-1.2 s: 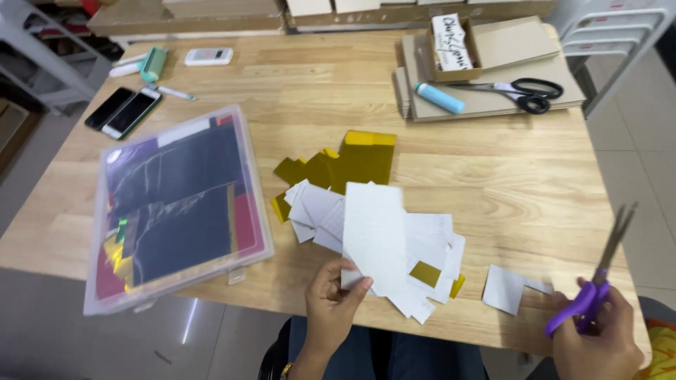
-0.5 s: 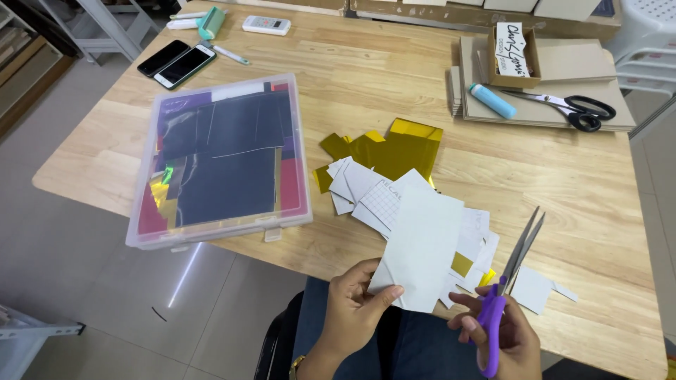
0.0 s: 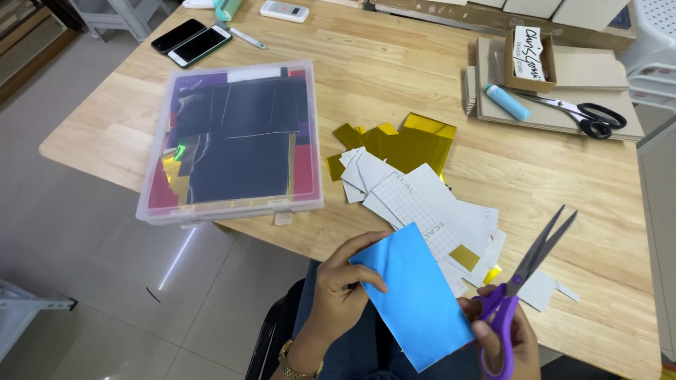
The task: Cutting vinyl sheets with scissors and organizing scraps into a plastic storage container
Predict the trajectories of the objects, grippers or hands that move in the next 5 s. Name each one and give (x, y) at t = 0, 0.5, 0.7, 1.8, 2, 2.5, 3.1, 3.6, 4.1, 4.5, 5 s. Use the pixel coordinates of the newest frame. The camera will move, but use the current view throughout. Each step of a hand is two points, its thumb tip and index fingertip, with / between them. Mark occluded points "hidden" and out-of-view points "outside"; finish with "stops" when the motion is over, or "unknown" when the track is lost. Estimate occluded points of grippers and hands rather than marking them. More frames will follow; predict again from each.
purple-handled scissors: (511, 291) (508, 296) (508, 299) (474, 304) (479, 299) (496, 287) (526, 288) (525, 244) (464, 308) (425, 349) (426, 344)
blue vinyl sheet with white backing: (413, 296) (416, 276) (418, 272) (389, 278) (388, 272) (401, 252) (400, 291) (425, 309) (377, 245) (365, 240) (369, 242)
left hand: (368, 271)/(386, 292) (354, 260)/(369, 223) (401, 284)/(354, 221) (374, 271)/(380, 282) (375, 269)/(378, 261) (341, 270)/(346, 215) (311, 255)/(350, 226) (414, 320)/(417, 283) (386, 266)/(331, 219) (375, 262)/(318, 215) (378, 267)/(325, 219)
right hand: (473, 324)/(478, 293) (451, 312)/(475, 295) (447, 309)/(474, 294) (418, 341)/(435, 309) (421, 332)/(440, 301) (438, 313)/(458, 286) (465, 308)/(486, 286) (472, 270)/(495, 246) unknown

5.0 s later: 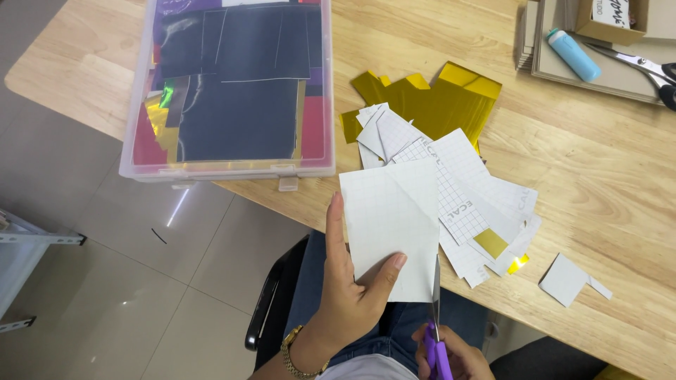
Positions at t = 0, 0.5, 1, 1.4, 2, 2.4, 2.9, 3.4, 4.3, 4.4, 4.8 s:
purple-handled scissors: (435, 327) (436, 324) (444, 326) (455, 325) (455, 327) (462, 322) (468, 320) (507, 308) (611, 286) (624, 283) (648, 259)
blue vinyl sheet with white backing: (391, 230) (390, 230) (411, 243) (431, 252) (436, 261) (440, 272) (455, 273) (497, 279) (479, 246) (453, 237) (418, 224)
long thin white vinyl strip: hidden hidden hidden hidden hidden hidden hidden (515, 284) (559, 270) (563, 267) (562, 265)
left hand: (399, 260)/(339, 198) (399, 261)/(336, 200) (418, 271)/(358, 202) (436, 279)/(385, 206) (442, 281)/(427, 226) (446, 292)/(430, 234) (463, 293)/(447, 235) (504, 298)/(492, 243) (482, 254)/(467, 205) (456, 244)/(440, 196) (415, 236)/(399, 187)
right hand: (421, 351)/(410, 340) (409, 379)/(415, 343) (415, 375)/(420, 339) (424, 358)/(429, 334) (427, 354)/(432, 328) (434, 354)/(434, 334) (440, 353)/(444, 321) (480, 330)/(477, 309) (562, 292)/(570, 284) (565, 288)/(575, 279) (585, 249)/(609, 252)

